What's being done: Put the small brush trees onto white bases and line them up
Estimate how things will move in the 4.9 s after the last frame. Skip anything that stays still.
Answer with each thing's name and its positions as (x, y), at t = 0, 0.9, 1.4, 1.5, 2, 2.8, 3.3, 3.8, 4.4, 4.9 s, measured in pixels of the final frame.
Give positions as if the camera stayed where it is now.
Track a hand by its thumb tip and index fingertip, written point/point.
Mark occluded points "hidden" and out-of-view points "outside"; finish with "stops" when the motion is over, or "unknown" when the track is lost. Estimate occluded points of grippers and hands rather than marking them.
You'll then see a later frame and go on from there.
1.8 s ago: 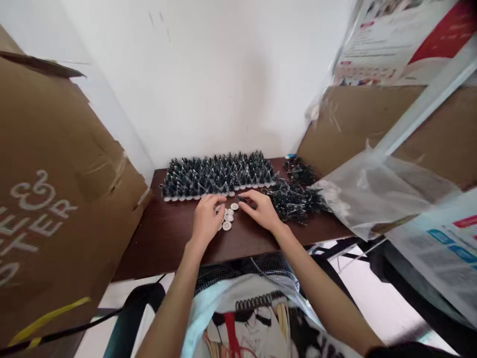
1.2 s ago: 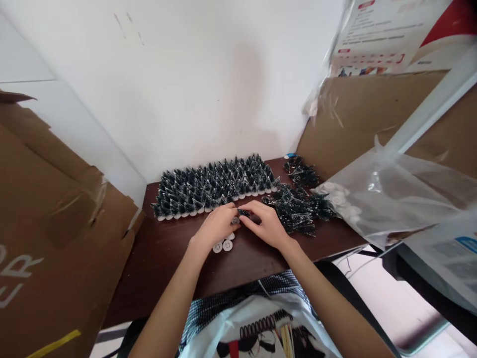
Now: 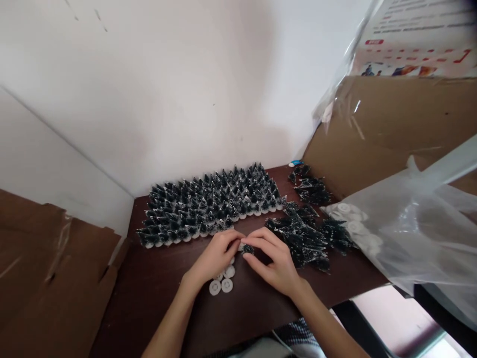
small dark green brush tree: (249, 250) (246, 247) (248, 248) (249, 248) (248, 248) (247, 250) (249, 250) (250, 252) (248, 247) (248, 232)
left hand: (241, 239)/(250, 244) (239, 243)/(250, 242) (242, 244)/(250, 241) (242, 243)/(250, 240) (241, 243)/(249, 240) (240, 243)/(249, 240) (239, 243)/(250, 240) (241, 256)/(250, 241) (241, 251)/(249, 244) (241, 249)/(242, 250)
right hand: (247, 253)/(240, 244) (247, 252)/(248, 240) (251, 254)/(249, 245) (252, 253)/(252, 244) (251, 253)/(252, 245) (249, 257)/(248, 252) (249, 256)/(247, 248) (250, 253)/(247, 246) (253, 251)/(244, 244) (250, 235)/(243, 225)

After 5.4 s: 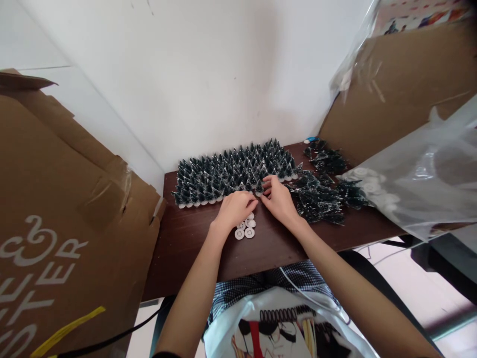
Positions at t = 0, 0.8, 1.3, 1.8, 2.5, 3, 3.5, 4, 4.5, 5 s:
left hand: (255, 201)/(255, 207) (258, 203)/(256, 212) (258, 204)/(257, 211) (258, 204)/(259, 210) (258, 203)/(259, 208) (257, 203)/(258, 198) stops
right hand: (264, 196)/(262, 182) (265, 198)/(259, 198) (264, 198)/(258, 197) (267, 197)/(260, 197) (266, 197)/(258, 197) (270, 197)/(262, 192) stops

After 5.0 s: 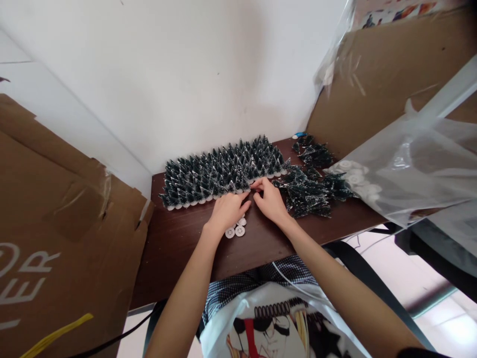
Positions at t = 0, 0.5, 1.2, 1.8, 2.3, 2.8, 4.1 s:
left hand: (248, 201)/(249, 194) (248, 203)/(248, 195) (249, 203)/(251, 199) (248, 203)/(249, 194) (240, 198)/(235, 208) (237, 214)/(236, 211) (231, 215)/(234, 209)
right hand: (257, 195)/(254, 188) (256, 193)/(254, 187) (256, 194)/(253, 187) (259, 195)/(255, 190) (260, 195)/(255, 193) (271, 189)/(264, 185) (311, 185)/(306, 179)

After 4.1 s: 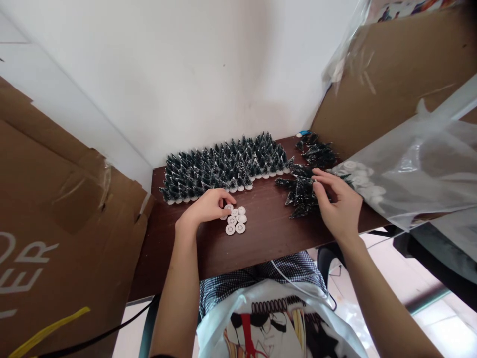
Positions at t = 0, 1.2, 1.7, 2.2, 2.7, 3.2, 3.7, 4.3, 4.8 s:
small dark green brush tree: (325, 186) (335, 193) hidden hidden hidden hidden hidden (333, 197) (325, 198)
round white base: (228, 209) (227, 209) (230, 210) (237, 208) (244, 207) (251, 206) stops
left hand: (232, 212)/(235, 206) (230, 212)/(238, 202) (236, 213)/(240, 201) (252, 202)/(255, 201) (255, 201)/(262, 200) (235, 174)/(239, 156) (232, 184)/(238, 190) (233, 173)/(255, 187) (241, 183)/(253, 197)
right hand: (315, 184)/(310, 178) (323, 181)/(323, 178) (335, 182)/(340, 183) (336, 180)/(341, 182) (328, 182)/(333, 184) (327, 183)/(330, 186) (330, 183)/(336, 185) (321, 186)/(324, 187) (310, 188)/(311, 190)

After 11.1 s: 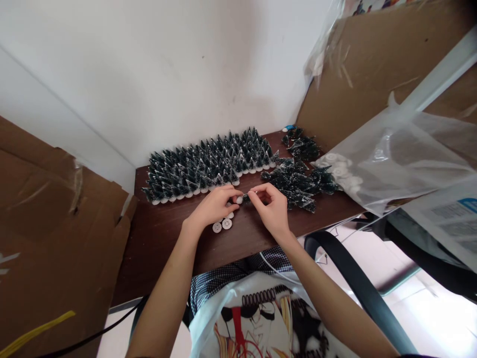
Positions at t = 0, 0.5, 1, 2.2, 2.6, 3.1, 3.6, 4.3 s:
small dark green brush tree: (246, 198) (246, 198) (247, 197) (248, 195) (248, 192) (250, 191) (244, 186) (244, 172)
round white base: (239, 200) (239, 200) (240, 200) (240, 198) (240, 196) (241, 195) (242, 188) (243, 179)
left hand: (237, 205)/(245, 198) (235, 203)/(244, 199) (236, 203)/(241, 200) (239, 203)/(240, 200) (240, 200)/(241, 197) (241, 199)/(241, 197) (235, 197)/(240, 179) (234, 187)/(230, 168)
right hand: (251, 192)/(251, 194) (251, 192)/(251, 194) (252, 191)/(252, 193) (252, 191)/(252, 192) (253, 190)/(252, 187) (242, 198)/(251, 186) (238, 192)/(246, 180) (245, 181)/(242, 166)

